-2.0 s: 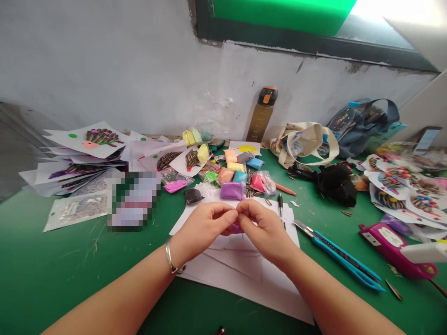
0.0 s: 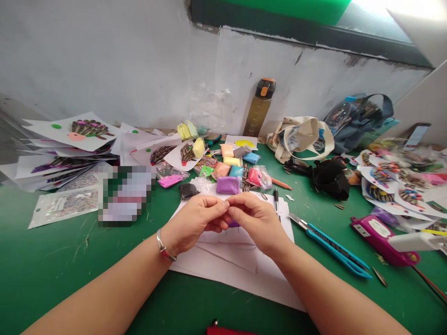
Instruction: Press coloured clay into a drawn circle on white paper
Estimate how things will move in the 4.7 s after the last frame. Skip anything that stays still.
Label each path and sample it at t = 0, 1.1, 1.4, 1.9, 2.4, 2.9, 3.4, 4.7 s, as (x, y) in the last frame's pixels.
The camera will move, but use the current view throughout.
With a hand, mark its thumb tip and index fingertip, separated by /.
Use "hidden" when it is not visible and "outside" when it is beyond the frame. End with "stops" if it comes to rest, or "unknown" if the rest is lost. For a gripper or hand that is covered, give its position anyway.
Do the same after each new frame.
small piece of purple clay: (233, 221) (231, 219) (231, 217) (212, 221) stops
left hand: (232, 203)/(232, 218) (234, 207)/(231, 217) (230, 203)/(225, 212) (219, 194)/(213, 203) stops
right hand: (231, 210)/(226, 206) (234, 209)/(229, 213) (237, 205)/(234, 208) (219, 218)/(216, 224) (217, 221)/(215, 228) (219, 219)/(214, 223) (219, 224)/(214, 226) (221, 227)/(211, 226)

